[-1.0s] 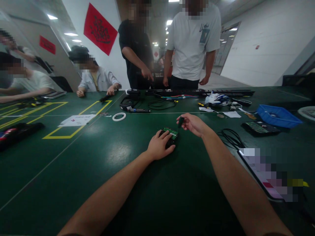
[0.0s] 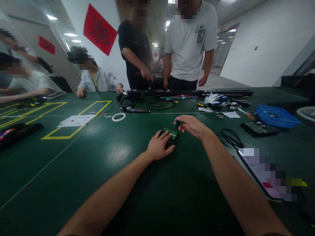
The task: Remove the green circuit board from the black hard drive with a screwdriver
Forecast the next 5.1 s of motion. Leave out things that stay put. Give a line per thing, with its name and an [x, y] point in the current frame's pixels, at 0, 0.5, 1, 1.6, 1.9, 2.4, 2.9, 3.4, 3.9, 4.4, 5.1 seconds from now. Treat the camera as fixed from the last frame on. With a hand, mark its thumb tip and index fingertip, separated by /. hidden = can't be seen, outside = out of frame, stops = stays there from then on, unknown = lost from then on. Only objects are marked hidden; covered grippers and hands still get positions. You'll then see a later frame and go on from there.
right hand: [177, 118]/[176, 120] [181, 115]/[178, 116] [177, 119]/[177, 114] [178, 118]/[177, 112] [178, 119]/[179, 113] [178, 118]/[181, 113] stops

